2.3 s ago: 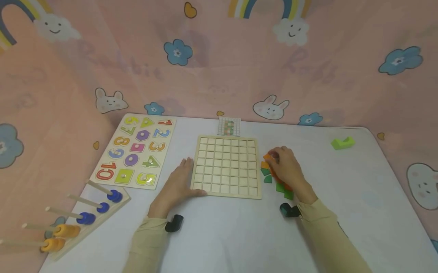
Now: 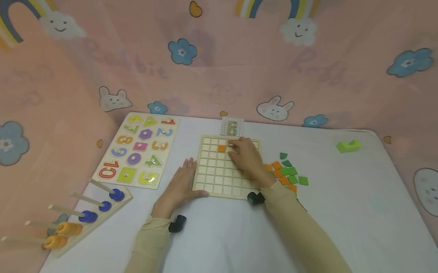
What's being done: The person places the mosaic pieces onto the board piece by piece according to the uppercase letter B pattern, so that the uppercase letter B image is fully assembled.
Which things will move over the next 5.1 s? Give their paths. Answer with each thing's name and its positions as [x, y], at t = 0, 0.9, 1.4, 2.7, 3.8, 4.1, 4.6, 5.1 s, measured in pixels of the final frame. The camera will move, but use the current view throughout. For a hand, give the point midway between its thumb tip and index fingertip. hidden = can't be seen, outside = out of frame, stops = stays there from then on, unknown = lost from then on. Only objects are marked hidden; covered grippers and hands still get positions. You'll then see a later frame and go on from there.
light green square tile: [285, 171] [285, 171] [285, 171] [251, 156] [229, 149] stops
right hand: [234, 147] [278, 170] [283, 171] [258, 153] [237, 148] [240, 149] [264, 150] [291, 151]

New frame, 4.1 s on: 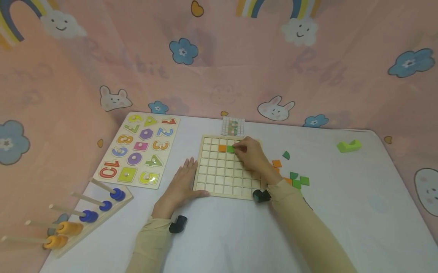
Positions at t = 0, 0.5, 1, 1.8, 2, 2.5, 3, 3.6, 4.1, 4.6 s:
dark green quarter-circle tile: [287, 155] [287, 155] [287, 155] [266, 151] [256, 150] [242, 150] [238, 149] stops
right hand: [240, 149] [265, 150] [291, 151] [272, 151] [263, 150] [249, 149] [245, 150] [249, 152] [270, 154] [286, 161]

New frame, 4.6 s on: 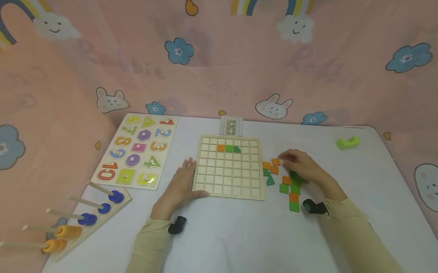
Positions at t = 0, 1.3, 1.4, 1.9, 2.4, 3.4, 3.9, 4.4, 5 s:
light green square tile: hidden [301, 171] [299, 167] [267, 157] [241, 153] [219, 154] stops
right hand: [284, 160] [305, 171] [301, 168] [273, 155] [248, 151] [227, 153] [227, 154] [242, 156] [279, 157]

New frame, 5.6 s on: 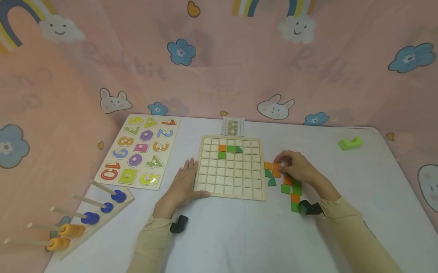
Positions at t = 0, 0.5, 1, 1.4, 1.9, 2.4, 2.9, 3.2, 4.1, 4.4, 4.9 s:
orange square tile: [276, 166] [276, 167] [276, 167] [276, 165] [262, 158] [249, 157] [241, 157] stops
right hand: [281, 165] [280, 166] [280, 166] [279, 162] [266, 156] [254, 156] [247, 155] [245, 154] [243, 156] [244, 157] [256, 159]

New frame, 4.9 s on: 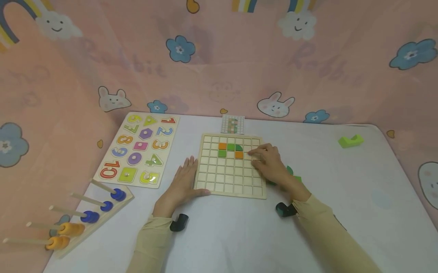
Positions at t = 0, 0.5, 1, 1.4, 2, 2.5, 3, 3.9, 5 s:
orange square tile: [277, 174] [277, 174] [277, 173] [277, 172] [252, 162] [229, 162] [222, 160] stops
right hand: [256, 157] [277, 163] [281, 172] [281, 171] [257, 161] [236, 161] [228, 159] [232, 161] [266, 170]

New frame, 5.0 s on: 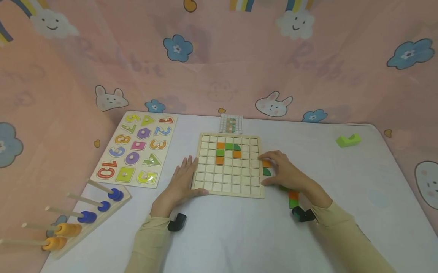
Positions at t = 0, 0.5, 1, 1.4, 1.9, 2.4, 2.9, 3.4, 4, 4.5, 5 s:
light green square tile: [283, 186] [283, 186] [282, 181] [278, 173] [264, 162] [241, 161] [232, 161] stops
right hand: [264, 170] [279, 175] [284, 178] [281, 174] [269, 163] [249, 162] [238, 162] [235, 162] [235, 161] [238, 162] [262, 163]

